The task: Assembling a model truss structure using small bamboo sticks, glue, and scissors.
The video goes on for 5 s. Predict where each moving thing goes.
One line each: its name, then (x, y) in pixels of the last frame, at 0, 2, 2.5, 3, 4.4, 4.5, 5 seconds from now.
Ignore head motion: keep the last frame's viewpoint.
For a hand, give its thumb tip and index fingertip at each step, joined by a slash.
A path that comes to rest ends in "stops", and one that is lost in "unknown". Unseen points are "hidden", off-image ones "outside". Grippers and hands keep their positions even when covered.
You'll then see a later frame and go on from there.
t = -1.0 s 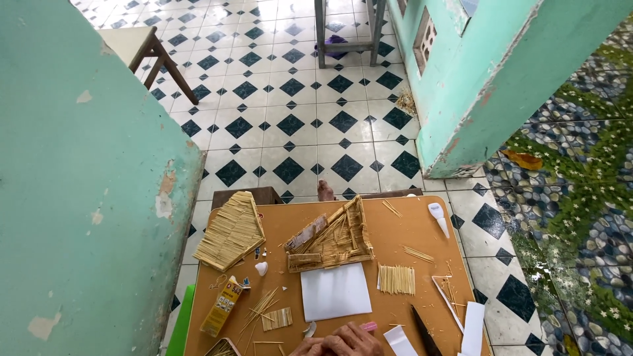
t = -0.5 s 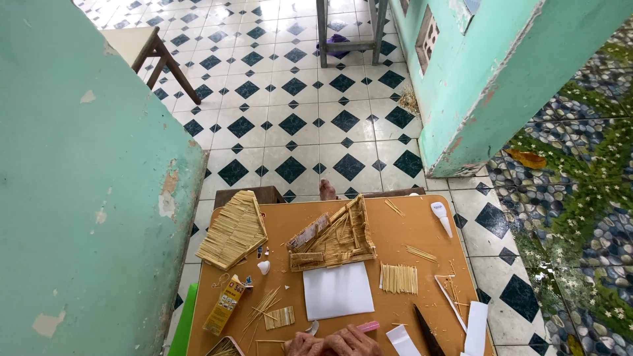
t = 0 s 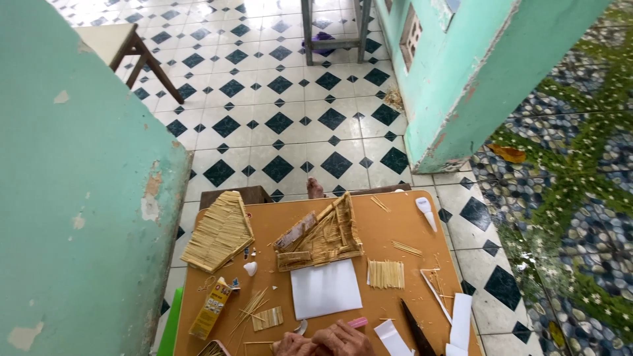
black scissors: (420, 338) hidden hidden hidden (431, 306) stops
small bunch of thin bamboo sticks: hidden (341, 296) (342, 296) (348, 307) (396, 277) stops
left hand: (316, 351)/(318, 342) (342, 292)/(343, 291) (343, 293)/(345, 292) (354, 305)/(358, 297) (391, 282)/(398, 279) stops

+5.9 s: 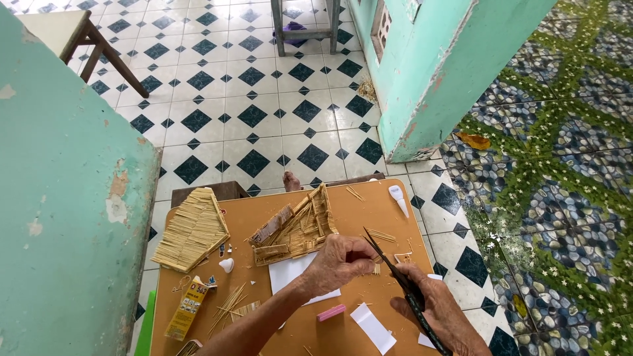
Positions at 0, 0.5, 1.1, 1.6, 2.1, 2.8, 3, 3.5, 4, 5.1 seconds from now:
black scissors: (405, 283) (410, 283) (414, 287) (412, 290) (414, 291) (413, 263) (410, 263) (394, 264) (387, 266) (384, 290)
small bunch of thin bamboo sticks: (378, 260) (389, 260) (396, 261) (393, 265) (390, 271) (372, 262) (363, 260) (365, 276) (360, 285) (345, 267)
left hand: (374, 268)/(377, 265) (386, 268)/(389, 263) (394, 268)/(396, 268) (390, 271)/(390, 273) (389, 274)/(390, 275) (369, 264)/(370, 258) (363, 265)/(363, 259) (363, 280)/(361, 277) (355, 288)/(362, 288) (344, 273)/(346, 265)
right hand: (390, 299)/(391, 275) (407, 302)/(402, 279) (412, 304)/(407, 289) (414, 309)/(405, 294) (407, 305)/(407, 298) (379, 271)/(396, 251) (374, 276)/(391, 252) (369, 276)/(377, 252) (362, 279)/(373, 252) (375, 313)/(367, 284)

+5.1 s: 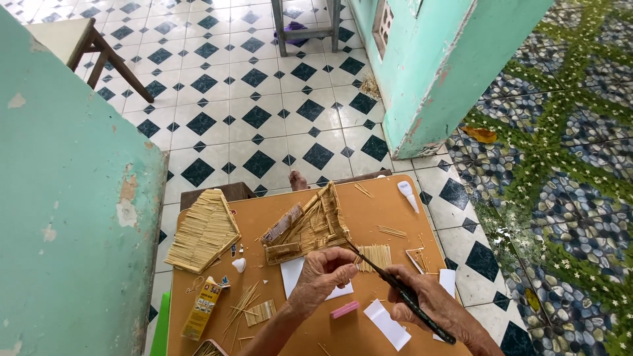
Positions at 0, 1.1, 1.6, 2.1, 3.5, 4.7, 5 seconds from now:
black scissors: (398, 285) (398, 285) (411, 299) (414, 310) (423, 303) (350, 353) (351, 352)
small bunch of thin bamboo sticks: (357, 263) (367, 269) (384, 282) (389, 289) (360, 280) (325, 289) (327, 291)
left hand: (357, 268)/(358, 261) (367, 275)/(367, 273) (382, 287)/(387, 282) (387, 297)/(391, 293) (358, 283)/(363, 279) (326, 285)/(326, 284) (328, 287)/(327, 286)
right hand: (390, 308)/(380, 279) (384, 301)/(387, 284) (418, 317)/(400, 298) (412, 324)/(404, 315) (413, 328)/(420, 295) outside/(358, 341) (355, 351)/(358, 348)

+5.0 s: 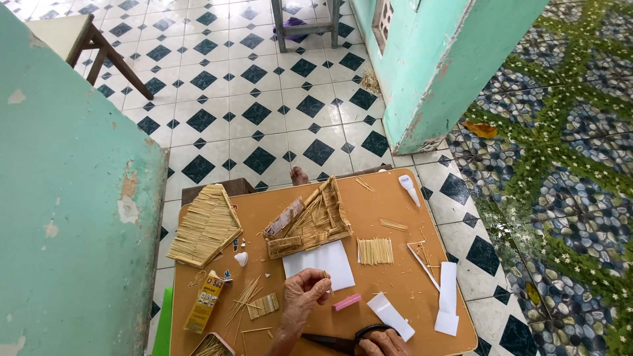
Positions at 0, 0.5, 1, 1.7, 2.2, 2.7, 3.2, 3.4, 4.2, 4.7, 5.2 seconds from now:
small bunch of thin bamboo sticks: (328, 284) (331, 290) (340, 282) (345, 261) (343, 255) stops
left hand: (329, 280)/(329, 279) (330, 285)/(330, 286) (338, 279)/(338, 277) (332, 269)/(335, 258) (328, 273)/(337, 254) (329, 274)/(340, 254) (327, 272)/(338, 257) stops
right hand: (357, 344)/(360, 340) (361, 348)/(361, 343) (341, 290)/(348, 284) (347, 263)/(354, 269) (345, 257)/(354, 263) (344, 255)/(352, 260) (343, 254)/(352, 259) (342, 254)/(352, 259) (346, 253)/(350, 254) (345, 249)/(347, 247) (351, 257)/(348, 247)

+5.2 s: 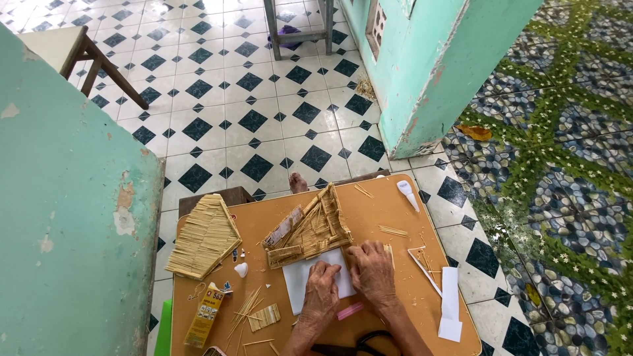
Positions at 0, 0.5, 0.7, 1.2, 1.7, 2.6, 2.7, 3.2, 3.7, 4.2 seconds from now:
left hand: (327, 285)/(339, 266) (332, 279)/(337, 266) (336, 278)/(340, 265) (336, 284)/(338, 266) (335, 283)/(337, 269) (335, 278)/(338, 272) (336, 276)/(338, 269) stops
right hand: (353, 263)/(350, 253) (351, 268)/(349, 257) (346, 261)/(353, 255) (347, 255)/(357, 255) (341, 257)/(350, 260) (351, 261)/(355, 259) (354, 266)/(357, 261) (347, 272)/(352, 267) stops

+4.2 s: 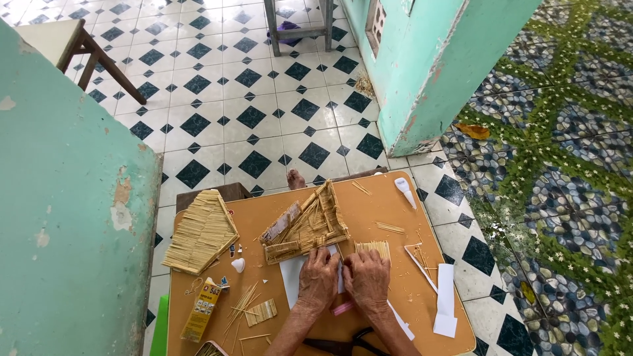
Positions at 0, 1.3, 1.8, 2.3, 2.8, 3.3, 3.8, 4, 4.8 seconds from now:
left hand: (334, 267)/(336, 255) (291, 310)/(285, 300) (288, 325)/(284, 313) (319, 316)/(317, 308) (317, 319)/(316, 311) stops
right hand: (345, 267)/(351, 263) (381, 287)/(383, 280) (387, 283)/(389, 274) (404, 277)/(402, 267) (386, 261)/(374, 251) (385, 260)/(370, 249) (374, 258)/(371, 245) (368, 264)/(368, 246) (371, 267)/(368, 243)

